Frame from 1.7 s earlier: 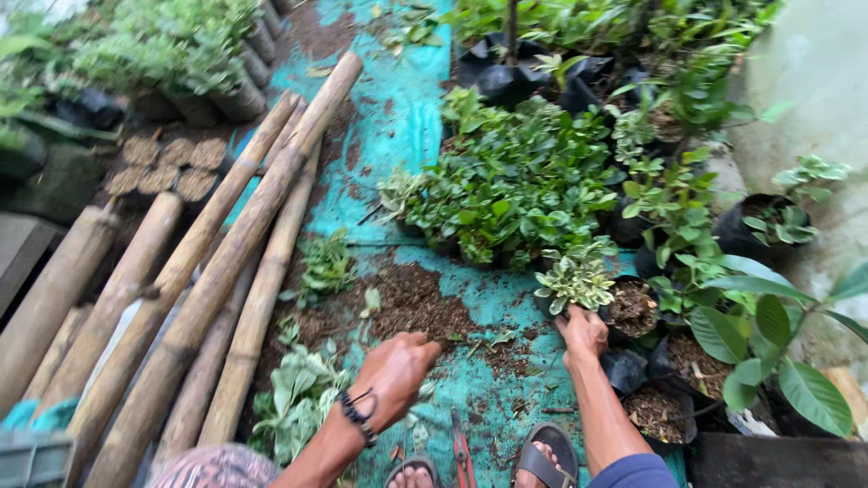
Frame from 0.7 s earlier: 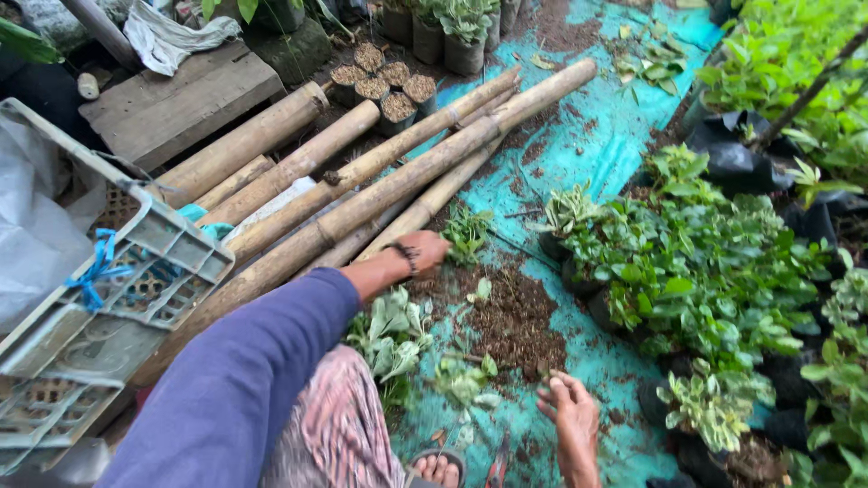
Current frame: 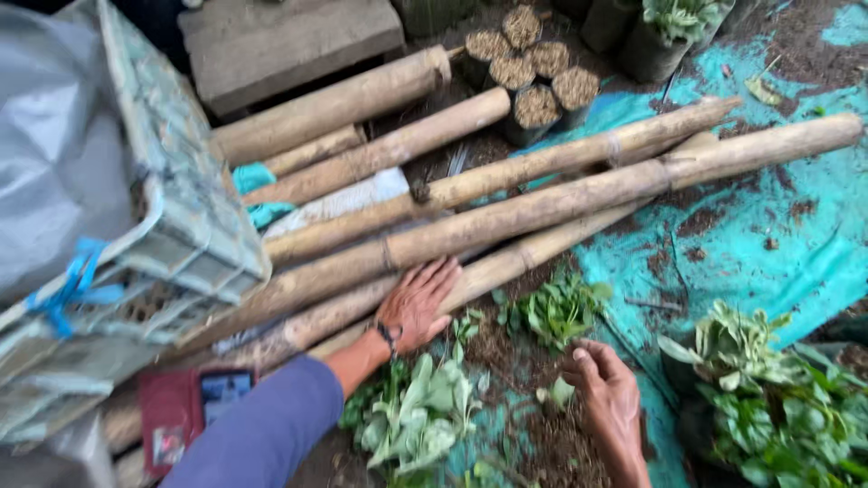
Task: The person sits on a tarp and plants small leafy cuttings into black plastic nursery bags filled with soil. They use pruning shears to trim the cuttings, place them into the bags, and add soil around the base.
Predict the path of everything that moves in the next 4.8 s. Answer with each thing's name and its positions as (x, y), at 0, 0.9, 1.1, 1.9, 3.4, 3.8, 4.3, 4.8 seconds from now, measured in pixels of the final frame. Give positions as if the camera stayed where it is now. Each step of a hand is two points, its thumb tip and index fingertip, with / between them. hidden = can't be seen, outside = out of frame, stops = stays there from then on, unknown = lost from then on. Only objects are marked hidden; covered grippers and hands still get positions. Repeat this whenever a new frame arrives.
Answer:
black nursery bag of soil: (533, 113) (533, 113) (532, 123) outside outside outside outside outside
black nursery bag of soil: (575, 92) (582, 107) (582, 110) (627, 382) (569, 411) stops
left hand: (447, 324)/(455, 269) (445, 353)/(458, 294) (445, 352)/(459, 295) (459, 331)/(468, 277) outside/(463, 482) (488, 474)/(491, 466) (489, 479)/(487, 472) outside
right hand: (580, 351)/(574, 340) (570, 122)/(573, 131) (565, 127)/(573, 127) (645, 429)/(652, 427) outside outside outside outside

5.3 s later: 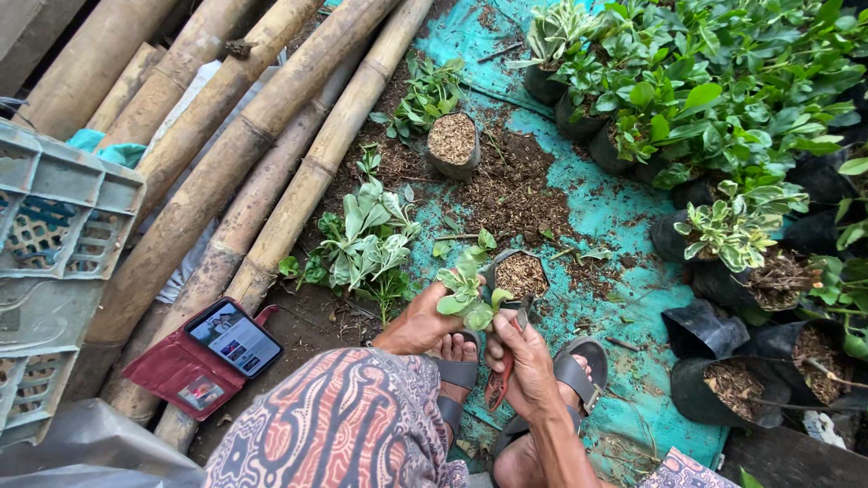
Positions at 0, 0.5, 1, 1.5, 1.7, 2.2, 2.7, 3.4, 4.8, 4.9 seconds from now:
small leafy cutting: (467, 291) (454, 306) (426, 325) (401, 325) (393, 329) (410, 326) (408, 324) (411, 327) (495, 238) (495, 243)
red pruning shears: (505, 359) (492, 372) (497, 367) stops
thin wooden stick: (457, 237) (457, 237) (457, 237) (474, 240) (481, 241) (502, 244) (540, 259) (529, 264) hidden hidden
left hand: (479, 315)/(487, 288) (470, 327)/(466, 319) (448, 343)/(440, 339) (413, 340)/(416, 331) (405, 344)/(404, 330) (421, 338)/(419, 325) (419, 335)/(417, 323) (422, 336)/(420, 324) (500, 257)/(496, 237) (502, 256)/(493, 221)
right hand: (501, 318)/(492, 320) (476, 342)/(477, 336) (565, 294)/(566, 289) (456, 238)/(448, 235) (449, 242)/(446, 236) (514, 234)/(508, 237) (541, 252)/(544, 261) (530, 258)/(533, 267) stops

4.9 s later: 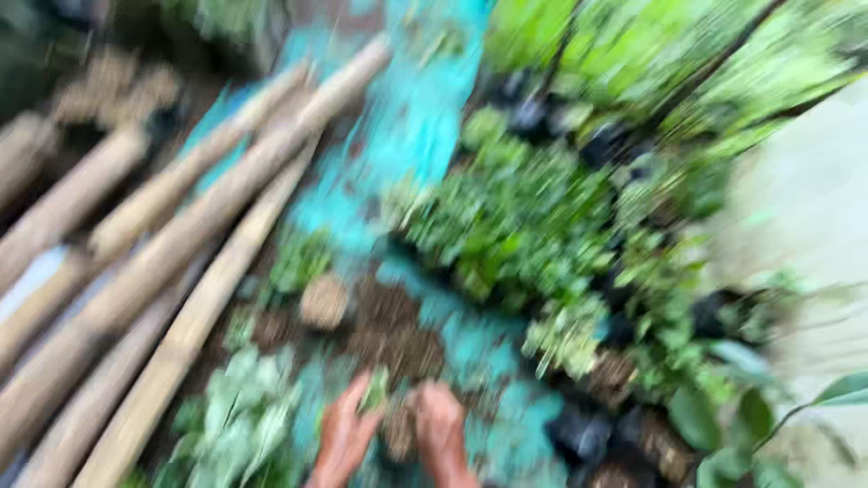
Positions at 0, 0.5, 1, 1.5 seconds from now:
small leafy cutting: (374, 389) (366, 416) (341, 399) (369, 364)
left hand: (386, 399)/(372, 366) (382, 418)/(374, 385) (350, 408)/(334, 376) (361, 378)/(360, 357)
right hand: (418, 396)/(418, 399) (388, 416)/(396, 411) (384, 401)/(388, 389) (399, 373)/(404, 366)

